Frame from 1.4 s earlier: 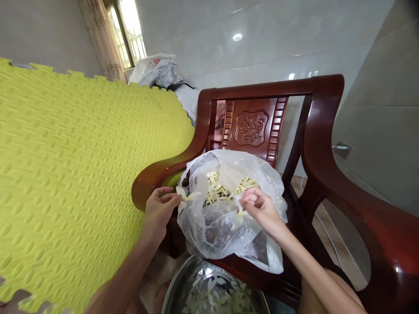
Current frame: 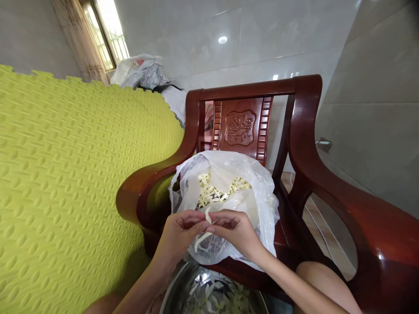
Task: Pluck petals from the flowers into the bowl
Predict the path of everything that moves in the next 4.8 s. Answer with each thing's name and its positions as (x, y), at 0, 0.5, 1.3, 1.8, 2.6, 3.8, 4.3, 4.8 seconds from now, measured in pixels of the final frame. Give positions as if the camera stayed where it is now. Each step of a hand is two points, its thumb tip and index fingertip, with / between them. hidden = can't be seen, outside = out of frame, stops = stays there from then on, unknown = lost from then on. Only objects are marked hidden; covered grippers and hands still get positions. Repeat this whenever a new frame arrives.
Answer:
white flower: (206, 227) (206, 230) (208, 229) (212, 234) (226, 210) (220, 224) (219, 225) (218, 228)
left hand: (212, 223)/(207, 219) (211, 225)/(209, 222) (210, 220)/(211, 222) (210, 228)/(212, 235) (165, 203)/(163, 209) (204, 218)/(206, 231) (214, 227)/(210, 218) (218, 229)/(215, 222)
right hand: (207, 230)/(206, 217) (207, 230)/(206, 219) (210, 227)/(203, 216) (210, 225)/(208, 225) (235, 203)/(235, 207) (219, 213)/(232, 205) (217, 216)/(233, 207) (213, 223)/(226, 216)

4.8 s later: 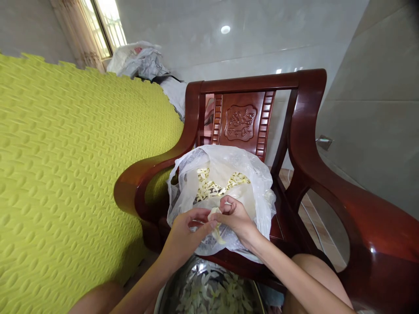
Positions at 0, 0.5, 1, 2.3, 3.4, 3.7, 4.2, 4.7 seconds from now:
white flower: (215, 221) (212, 224) (210, 226) (195, 229) (209, 239) (208, 224) (222, 211) (221, 215)
left hand: (215, 221)/(213, 215) (213, 224)/(204, 225) (214, 221)/(203, 222) (199, 220)/(187, 203) unknown
right hand: (211, 215)/(223, 209) (212, 216)/(214, 209) (216, 214)/(215, 210) (203, 247)/(204, 235) (209, 224)/(214, 212) (204, 227)/(217, 216) (217, 203)/(227, 202) (216, 203)/(230, 201)

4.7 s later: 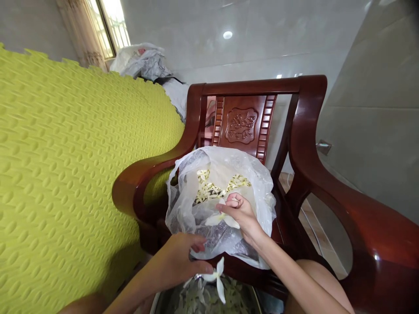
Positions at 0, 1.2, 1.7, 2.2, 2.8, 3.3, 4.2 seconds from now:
white flower: hidden hidden hidden (209, 203) (235, 237) (225, 232) (213, 248)
right hand: (218, 205)/(231, 204) (206, 193)/(207, 190) (210, 191)/(211, 188) (211, 210)/(214, 210) (240, 253)/(245, 253) (235, 231)/(235, 241) (224, 246)/(223, 256)

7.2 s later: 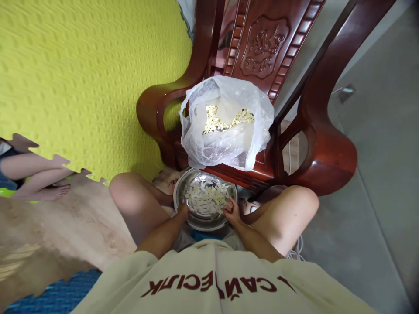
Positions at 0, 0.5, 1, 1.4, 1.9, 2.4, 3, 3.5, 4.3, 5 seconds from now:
white flower: hidden hidden hidden (214, 166) (223, 132) (216, 137) (206, 137) (208, 135) (215, 139) (202, 134)
right hand: (229, 195)/(225, 194) (257, 201)/(256, 197) (218, 184)/(214, 186) (213, 165)/(212, 167) (221, 126)/(224, 131) (216, 129)/(214, 135) (211, 143)/(206, 140) (213, 142)/(205, 130) (238, 120)/(234, 124) (217, 141)/(214, 138)

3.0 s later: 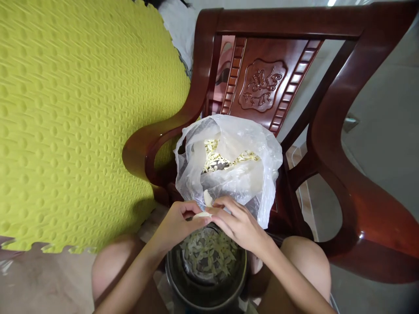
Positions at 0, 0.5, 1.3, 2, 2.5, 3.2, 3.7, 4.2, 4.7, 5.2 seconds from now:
white flower: (206, 208) (210, 208) (218, 206) (201, 200) (214, 214) (203, 200) (209, 210) (213, 204) (228, 202) (225, 203)
left hand: (211, 218)/(203, 223) (215, 216)/(204, 222) (208, 213)/(201, 224) (204, 208)/(201, 213) (209, 211)/(201, 221) (202, 202)/(199, 211) (212, 210)/(202, 218) (203, 203)/(200, 208) (190, 195)/(190, 197) (192, 197)/(190, 189)
right hand: (214, 218)/(206, 212) (217, 219)/(205, 205) (248, 180)/(243, 183) (222, 209)/(218, 201) (227, 201)/(222, 203) (222, 214)/(218, 218) (214, 217)/(207, 206) (235, 196)/(231, 197) (232, 199)/(230, 196) (224, 199)/(221, 202)

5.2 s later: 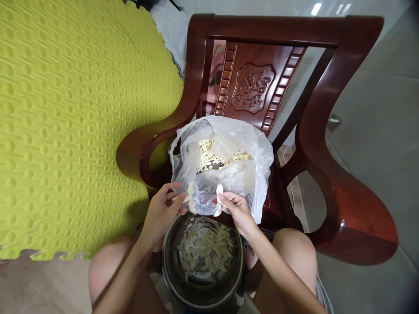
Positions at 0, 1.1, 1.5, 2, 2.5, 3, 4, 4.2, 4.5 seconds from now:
white flower: (219, 200) (221, 216) (210, 222) (207, 209) (205, 199) (194, 197) (208, 202) stops
left hand: (188, 195)/(186, 188) (197, 210)/(200, 205) (206, 221)/(212, 208) (209, 211)/(199, 199) (201, 201)/(195, 192) (197, 202)/(190, 187) (207, 207)/(193, 192) stops
right hand: (219, 195)/(216, 199) (222, 201)/(222, 209) (216, 201)/(206, 218) (214, 203)/(210, 202) (226, 193)/(224, 196) (219, 201)/(215, 201) (211, 212)/(204, 204) (210, 210)/(210, 193) (211, 212)/(206, 205)

